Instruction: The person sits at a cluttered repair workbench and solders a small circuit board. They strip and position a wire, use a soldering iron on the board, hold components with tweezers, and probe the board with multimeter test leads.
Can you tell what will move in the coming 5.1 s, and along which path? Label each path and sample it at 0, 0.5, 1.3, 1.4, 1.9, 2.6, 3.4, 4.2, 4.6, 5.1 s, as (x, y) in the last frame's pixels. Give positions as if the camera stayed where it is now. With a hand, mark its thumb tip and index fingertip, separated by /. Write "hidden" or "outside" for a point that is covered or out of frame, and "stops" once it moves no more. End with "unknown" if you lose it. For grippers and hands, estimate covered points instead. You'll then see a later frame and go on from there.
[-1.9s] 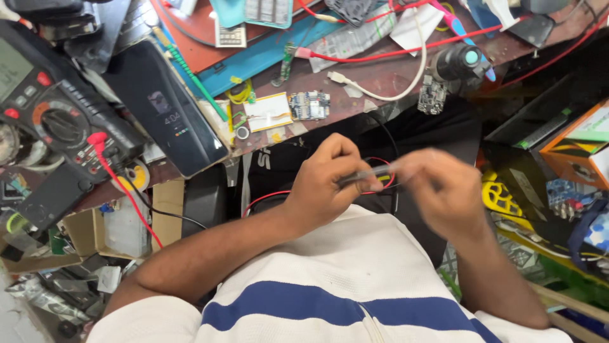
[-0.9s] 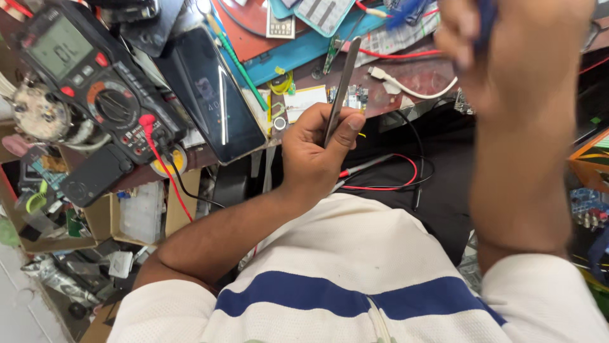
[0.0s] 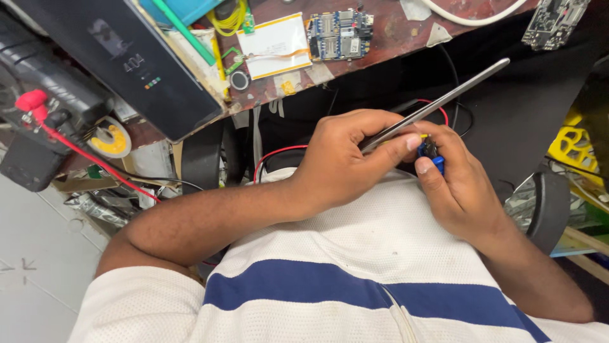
long metal tweezers: (436, 105) (503, 60) (491, 73) (483, 69) (476, 64) (462, 38) (483, 28) (485, 48) (471, 31) (478, 77)
blue-handled wire cutters: (433, 157) (499, 114) (471, 120) (465, 120) (461, 118) (470, 92) (479, 90) (459, 105) (454, 92) (449, 112)
short yellow wire: (422, 137) (491, 90) (476, 97) (469, 98) (462, 95) (456, 73) (465, 67) (458, 74) (456, 68) (431, 87)
left hand: (416, 141)/(418, 129) (481, 95)/(475, 94) (470, 100)/(462, 99) (463, 99)/(455, 99) (454, 98)/(445, 98) (452, 74)/(442, 73) (464, 70)/(444, 73) (459, 86)/(438, 79) (450, 68)/(438, 64) (449, 101)/(407, 98)
right hand: (424, 159)/(420, 121) (483, 117)/(483, 81) (455, 117)/(463, 100) (450, 117)/(461, 104) (443, 117)/(451, 97) (453, 93)/(450, 74) (456, 82)/(462, 62) (441, 98)/(450, 80) (438, 87)/(450, 69) (428, 111)/(429, 73)

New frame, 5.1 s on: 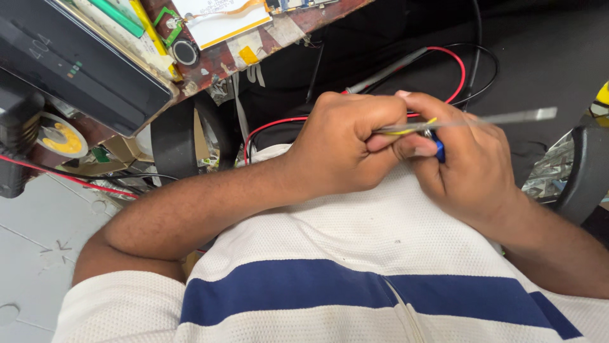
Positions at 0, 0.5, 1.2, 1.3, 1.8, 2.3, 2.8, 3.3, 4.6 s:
long metal tweezers: (466, 121) (453, 179) (546, 196) (542, 174) (523, 199) (509, 232) (523, 254) (533, 317) hidden
blue-handled wire cutters: (437, 146) (446, 157) (514, 230) (513, 230) (477, 224) (470, 230) (533, 254) outside (558, 284)
short yellow wire: (407, 130) (427, 141) (500, 200) (499, 197) (420, 171) (467, 204) (459, 242) outside (498, 228)
left hand: (430, 149)/(379, 143) (419, 157)/(416, 159) (490, 233)/(483, 214) (487, 222)/(494, 200) (452, 211)/(466, 200) (403, 209)/(423, 223) (470, 314)/(472, 289) outside (472, 257)/(521, 223)
right hand: (413, 140)/(411, 99) (414, 147)/(437, 97) (469, 199)/(479, 161) (472, 200)/(484, 165) (445, 198)/(450, 162) (440, 196)/(440, 171) (450, 215)/(454, 177) (566, 237)/(601, 202) outside

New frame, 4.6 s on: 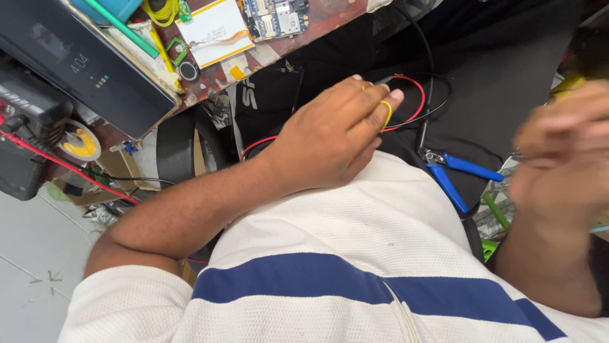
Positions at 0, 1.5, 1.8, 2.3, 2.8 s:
long metal tweezers: hidden (459, 148) (435, 161) (431, 163) (424, 164)
short yellow wire: (387, 111) (415, 129) (410, 134) (411, 138) (406, 136)
left hand: (379, 145)/(396, 99) (397, 144)/(387, 136) (396, 151)/(386, 141) (395, 151)/(387, 147) (396, 146)/(381, 147)
right hand: (474, 126)/(473, 129) (431, 129)/(438, 117) (427, 146)/(423, 127) (428, 147)/(422, 134) (424, 145)/(420, 131)

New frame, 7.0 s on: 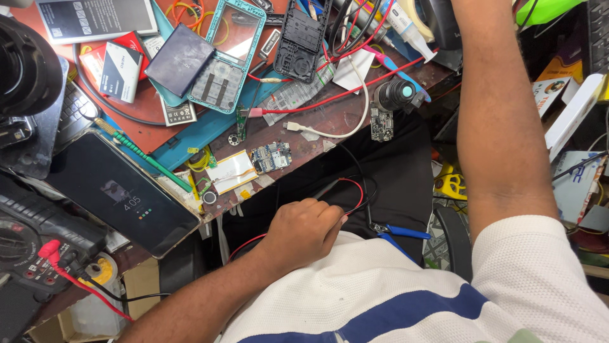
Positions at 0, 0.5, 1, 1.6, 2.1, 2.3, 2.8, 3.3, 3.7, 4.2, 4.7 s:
long metal tweezers: hidden hidden hidden (379, 200) (371, 209) (384, 202) (387, 201) (383, 201) (384, 202) (387, 201) (393, 203)
short yellow wire: hidden hidden hidden (317, 200) (317, 199) (329, 212) (338, 213) (339, 211) (339, 212) (336, 215) (332, 218)
left hand: (345, 220)/(332, 222) (345, 222)/(333, 223) (345, 226)/(337, 225) (311, 217)/(316, 204) (310, 212)/(315, 206) (323, 224)/(319, 217) (332, 225)/(326, 220) stops

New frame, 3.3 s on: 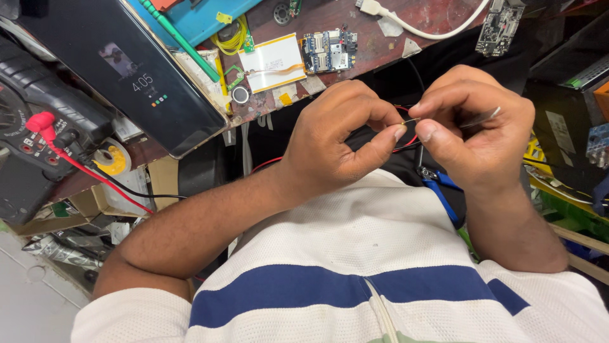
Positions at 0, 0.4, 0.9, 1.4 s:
short yellow wire: (406, 122) (405, 124) (402, 126) (390, 131)

